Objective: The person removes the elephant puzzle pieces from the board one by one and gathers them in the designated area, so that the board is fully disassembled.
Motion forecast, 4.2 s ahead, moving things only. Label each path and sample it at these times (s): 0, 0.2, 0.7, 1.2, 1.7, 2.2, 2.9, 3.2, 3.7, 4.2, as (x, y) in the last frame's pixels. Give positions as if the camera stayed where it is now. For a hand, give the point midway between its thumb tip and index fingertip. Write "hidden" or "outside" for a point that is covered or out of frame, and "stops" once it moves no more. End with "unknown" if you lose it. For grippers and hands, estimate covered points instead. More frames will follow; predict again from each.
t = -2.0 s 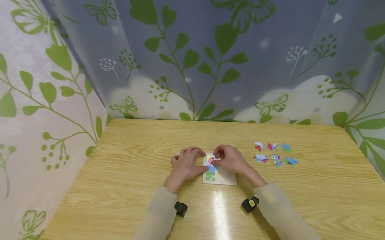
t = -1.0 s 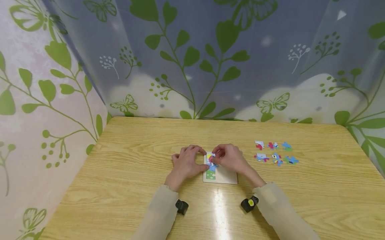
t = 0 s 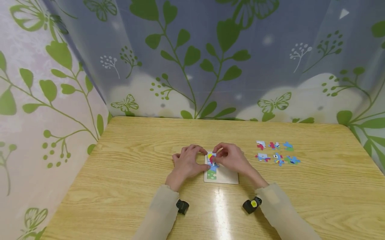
yellow and red puzzle piece: (212, 158) (212, 158) (213, 158) (222, 158) (232, 163) (243, 167) (260, 170) (265, 170) stops
right hand: (213, 155) (213, 155) (215, 153) (222, 153) (232, 158) (242, 162) (258, 165) (262, 165) stops

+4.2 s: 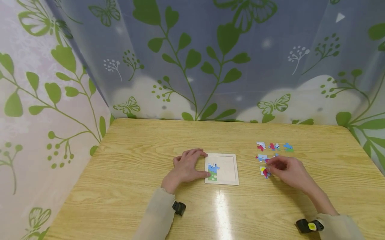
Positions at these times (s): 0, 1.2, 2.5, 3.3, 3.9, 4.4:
right hand: (262, 164) (230, 162) (215, 166) stops

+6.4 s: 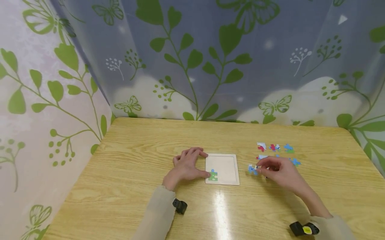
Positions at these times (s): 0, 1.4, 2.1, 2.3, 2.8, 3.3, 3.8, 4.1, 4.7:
blue elephant puzzle piece: (253, 170) (282, 176) stops
right hand: (253, 167) (281, 171) (279, 169) (279, 169) (278, 169) (259, 167) (241, 168) (233, 168) (220, 169)

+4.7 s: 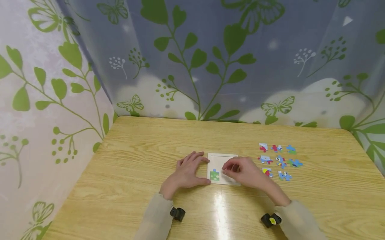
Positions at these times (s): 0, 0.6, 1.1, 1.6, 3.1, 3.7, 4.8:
green puzzle piece with a blue tab: (215, 175) (215, 175) (214, 176) (215, 176) (224, 175) (239, 175) (271, 174)
right hand: (222, 169) (219, 171) (218, 171) (218, 171) (226, 170) (240, 169) (270, 168)

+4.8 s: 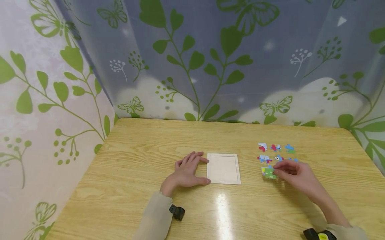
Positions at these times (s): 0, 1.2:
green puzzle piece with a blue tab: (270, 173) (297, 177)
right hand: (269, 167) (295, 171)

